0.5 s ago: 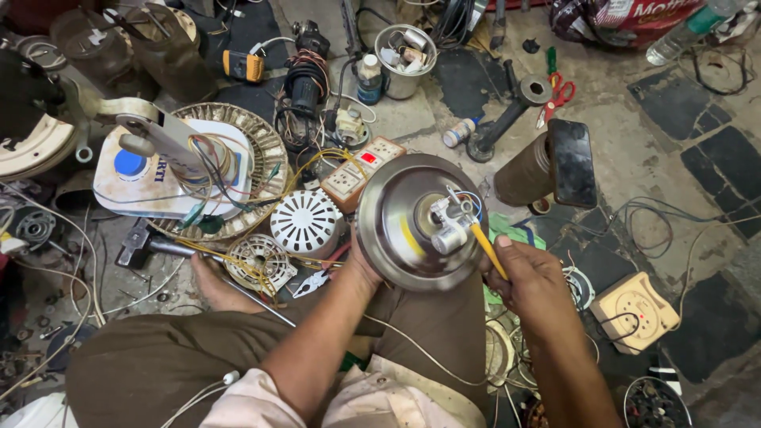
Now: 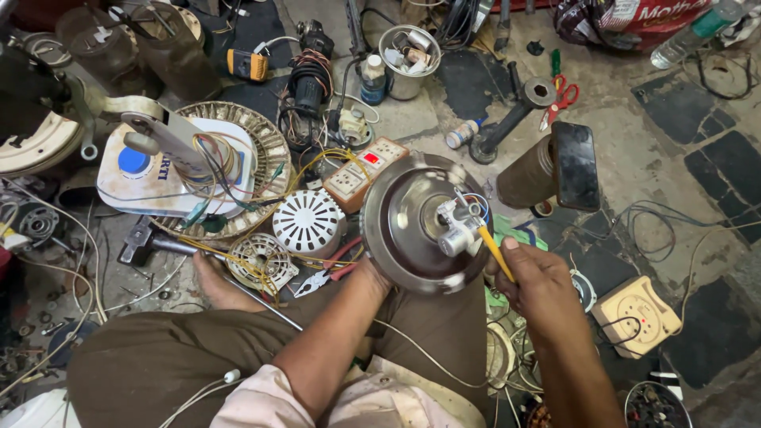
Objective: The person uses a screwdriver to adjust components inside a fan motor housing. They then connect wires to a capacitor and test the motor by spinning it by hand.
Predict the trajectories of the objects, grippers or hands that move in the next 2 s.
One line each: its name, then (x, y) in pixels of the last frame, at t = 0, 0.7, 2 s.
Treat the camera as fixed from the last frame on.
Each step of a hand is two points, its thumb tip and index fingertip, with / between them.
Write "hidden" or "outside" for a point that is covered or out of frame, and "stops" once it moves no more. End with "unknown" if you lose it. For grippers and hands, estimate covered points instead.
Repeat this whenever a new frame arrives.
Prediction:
dark brown fan motor with capacitor: (424, 224) (422, 238) (413, 239)
yellow screwdriver: (495, 251) (492, 243) (503, 325)
left hand: (417, 204)/(443, 196) (428, 229)/(446, 205) (409, 220)/(433, 202)
right hand: (510, 242)/(491, 271) (494, 257)/(493, 268) (499, 336)/(509, 332)

